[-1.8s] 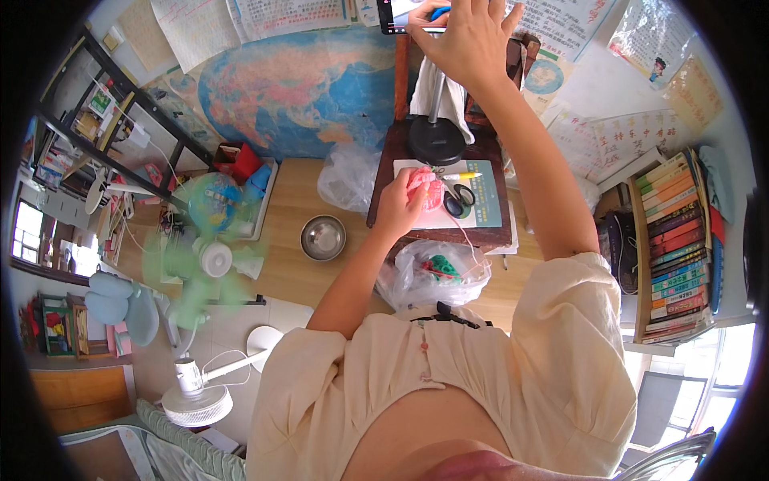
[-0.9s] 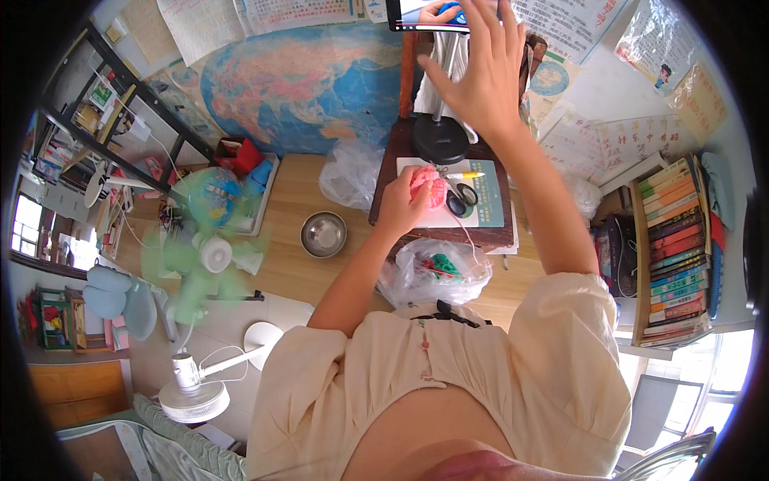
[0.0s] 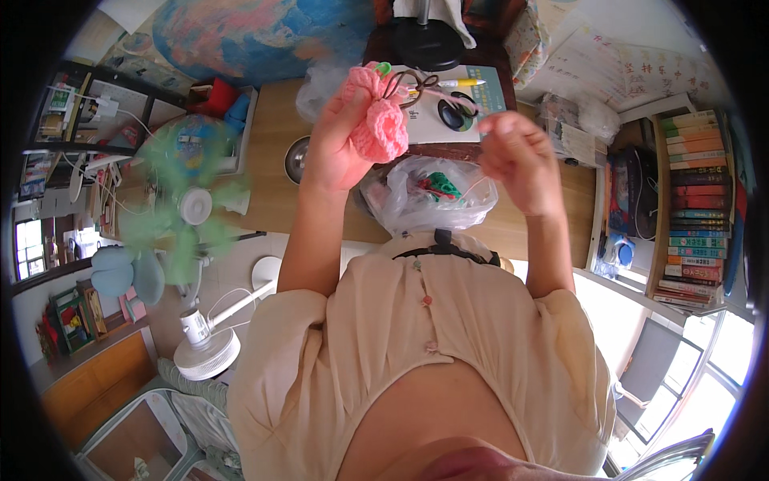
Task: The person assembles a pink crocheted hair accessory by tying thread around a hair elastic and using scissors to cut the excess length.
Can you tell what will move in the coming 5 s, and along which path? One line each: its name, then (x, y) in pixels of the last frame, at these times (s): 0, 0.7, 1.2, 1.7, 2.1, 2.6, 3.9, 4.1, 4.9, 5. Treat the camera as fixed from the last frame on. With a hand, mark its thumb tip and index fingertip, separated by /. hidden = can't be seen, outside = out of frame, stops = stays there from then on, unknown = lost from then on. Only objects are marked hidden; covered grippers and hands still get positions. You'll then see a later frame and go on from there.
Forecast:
pink crocheted flower with hair elastic and yarn tail: (376, 114) (382, 129) (378, 143) (424, 144) (422, 142) (421, 151) (444, 127) (443, 131) (435, 135) (436, 134)
left hand: (346, 89)/(376, 76) (370, 134)/(371, 103) (364, 125)/(386, 97) (414, 146)/(421, 138) (402, 144)/(414, 147) (408, 147)/(416, 119) (413, 135)/(426, 120) (434, 150)/(415, 111) (398, 122)/(402, 110) (408, 125)/(406, 112)
right hand: (503, 122)/(481, 126) (618, 129)/(607, 116) (626, 126)/(612, 91) (460, 143)/(464, 109) (473, 139)/(460, 140) (472, 146)/(459, 148) (482, 128)/(466, 130) (475, 135)/(466, 131) (465, 137)/(461, 141) (467, 136)/(462, 139)

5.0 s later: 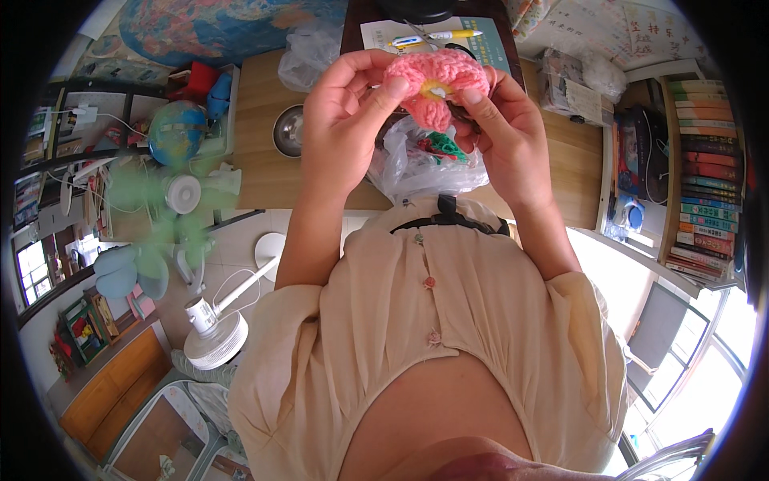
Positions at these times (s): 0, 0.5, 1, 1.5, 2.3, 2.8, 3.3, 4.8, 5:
pink crocheted flower with hair elastic and yarn tail: (434, 84) (423, 106) (394, 82) (400, 89) (388, 143) (388, 195) (374, 165) (381, 166) (384, 168)
black-handled scissors: (442, 44) (442, 44) (442, 44) (442, 44) (442, 44) (442, 44) (442, 44) (474, 118) (465, 123)
left hand: (399, 75)/(396, 62) (439, 124)/(431, 71) (398, 108)/(401, 103) (406, 122)/(416, 122) (373, 122)/(391, 125) (416, 165)/(426, 166) (351, 96)/(373, 99) (382, 92)/(387, 53) (390, 98)/(392, 51)
right hand: (471, 85)/(464, 89) (450, 116)/(454, 95) (523, 83)/(497, 82) (445, 116)/(444, 96) (554, 85)/(529, 90) (531, 87)/(516, 89) (460, 127)/(453, 141) (513, 150)/(461, 158) (520, 144)/(441, 170)

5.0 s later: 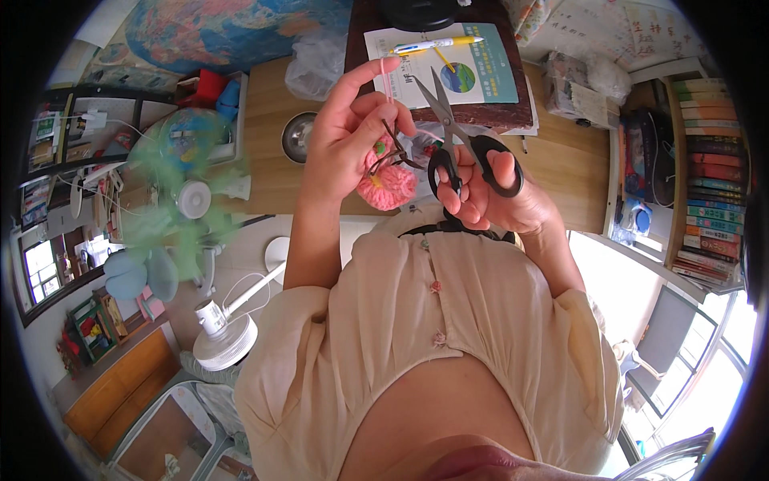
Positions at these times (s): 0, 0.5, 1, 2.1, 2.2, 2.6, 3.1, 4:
pink crocheted flower with hair elastic and yarn tail: (387, 178) (373, 187) (377, 201) (398, 175) (399, 184) (399, 186) (401, 181) (396, 157)
black-handled scissors: (459, 137) (449, 151) (450, 127) (469, 152) (469, 153) (474, 149) (480, 144) (469, 69)
left hand: (392, 110)/(394, 63) (370, 99)/(363, 44) (387, 131)/(391, 74) (445, 140)/(454, 69) (447, 150)/(466, 85) (436, 138)/(437, 148) (434, 142)/(432, 147) (402, 86)/(416, 95)
right hand: (518, 154)/(443, 180) (504, 157)/(434, 195) (499, 130)/(430, 165) (508, 193)/(465, 188) (513, 196)/(465, 191) (531, 180)/(470, 197) (544, 155)/(462, 183) (473, 82)/(483, 68)

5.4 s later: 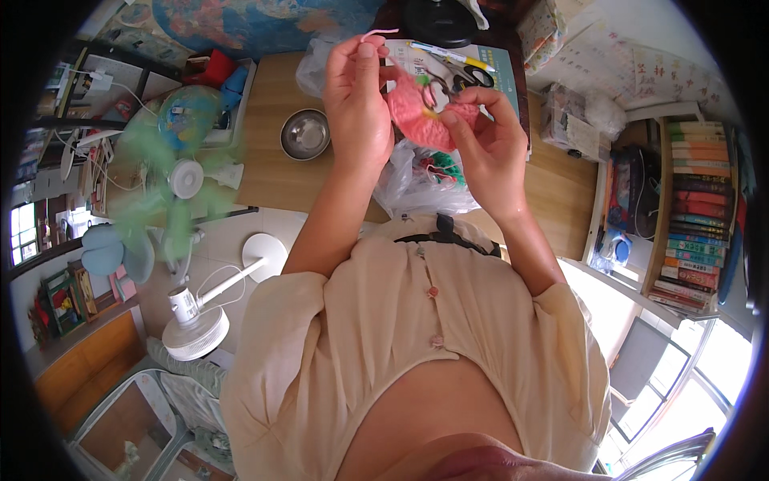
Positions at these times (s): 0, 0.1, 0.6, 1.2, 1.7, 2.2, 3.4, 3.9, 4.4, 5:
pink crocheted flower with hair elastic and yarn tail: (425, 114) (425, 121) (412, 129) (404, 141) (407, 143) (391, 148) (418, 171) (426, 178) (419, 176) (431, 168)
black-handled scissors: (463, 72) (463, 72) (463, 72) (463, 72) (463, 72) (464, 72) (486, 64) stops
yellow plastic yarn needle: hidden hidden hidden hidden hidden hidden (481, 89) (468, 89) (445, 58) (458, 74)
left hand: (368, 46)/(380, 41) (371, 48)/(382, 44) (373, 52)/(391, 48) (375, 54)/(391, 50) (377, 75)/(389, 72) (365, 82)/(382, 78) (418, 96)/(430, 96) (427, 95)/(432, 104) (404, 78)/(426, 90) (421, 86)/(434, 99)
right hand: (445, 117)/(455, 101) (447, 121)/(459, 108) (444, 161)/(436, 157) (399, 159)/(409, 131) (446, 102)/(448, 93) (471, 88)/(475, 73) (477, 92)/(471, 89) (472, 100)/(462, 90) (436, 126)/(426, 105) (459, 109)/(448, 101)

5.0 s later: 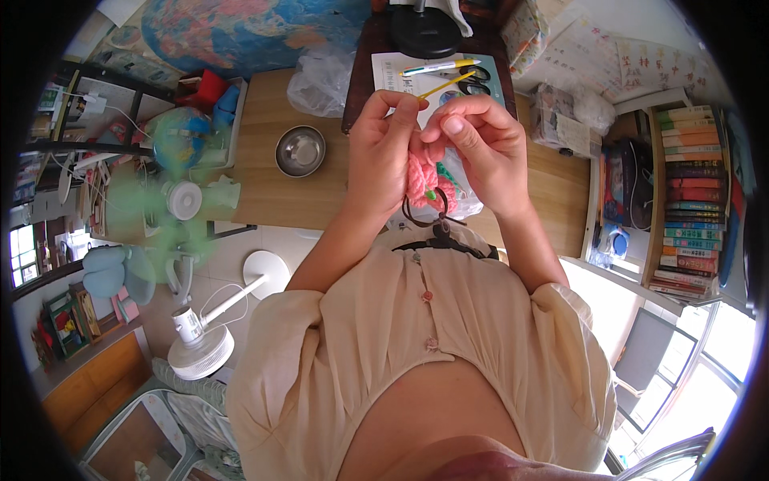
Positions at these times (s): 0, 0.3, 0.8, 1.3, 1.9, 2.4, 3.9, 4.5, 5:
yellow plastic yarn needle: (446, 85) (434, 106) (433, 103) (430, 92) (427, 85) (433, 86) (447, 98) stops
left hand: (410, 101)/(424, 113) (428, 111)/(426, 110) (436, 109)/(431, 105) (427, 103)/(425, 97) (424, 99)/(425, 91) (425, 102)/(427, 89) (437, 113)/(433, 102) (440, 114)/(436, 104) (441, 115)/(440, 106)
right hand: (449, 121)/(438, 114) (457, 111)/(454, 106) (445, 116)/(446, 113) (445, 103)/(443, 99) (439, 100)/(446, 97) (441, 98)/(449, 97) (454, 110)/(457, 107) (457, 110)/(457, 105) (461, 107)/(456, 108)

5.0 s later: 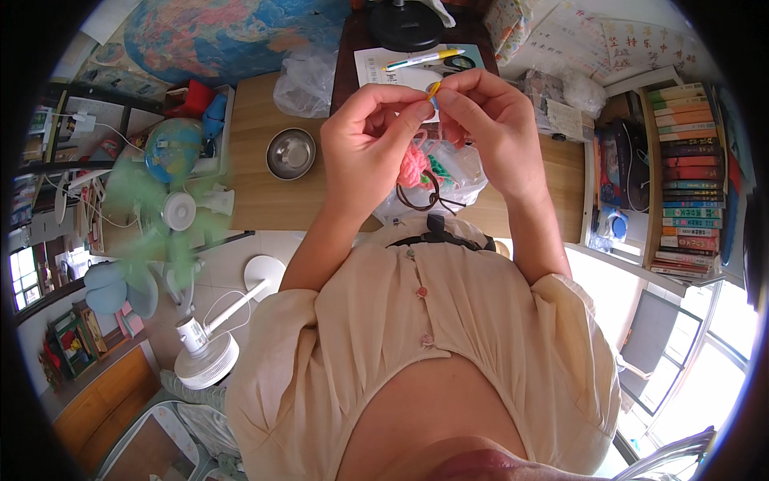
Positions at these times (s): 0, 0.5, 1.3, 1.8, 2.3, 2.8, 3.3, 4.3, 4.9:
yellow plastic yarn needle: (434, 90) (430, 89) (436, 94) (437, 95) (435, 105) (432, 108) (428, 111) (433, 114) hidden
left hand: (423, 107)/(422, 98) (423, 106)/(415, 87) (425, 116)/(421, 96) (430, 117)/(426, 97) (433, 116)/(433, 102) (419, 101)/(422, 97) (417, 107)/(405, 100) (377, 92)/(387, 89) (392, 99)/(402, 86)
right hand: (443, 97)/(438, 98) (442, 95)/(434, 99) (445, 98)/(440, 102) (447, 98)/(438, 99) (449, 95)/(440, 97) (444, 96)/(437, 98) (443, 93)/(437, 97) (452, 99)/(454, 105) (446, 102)/(431, 98)

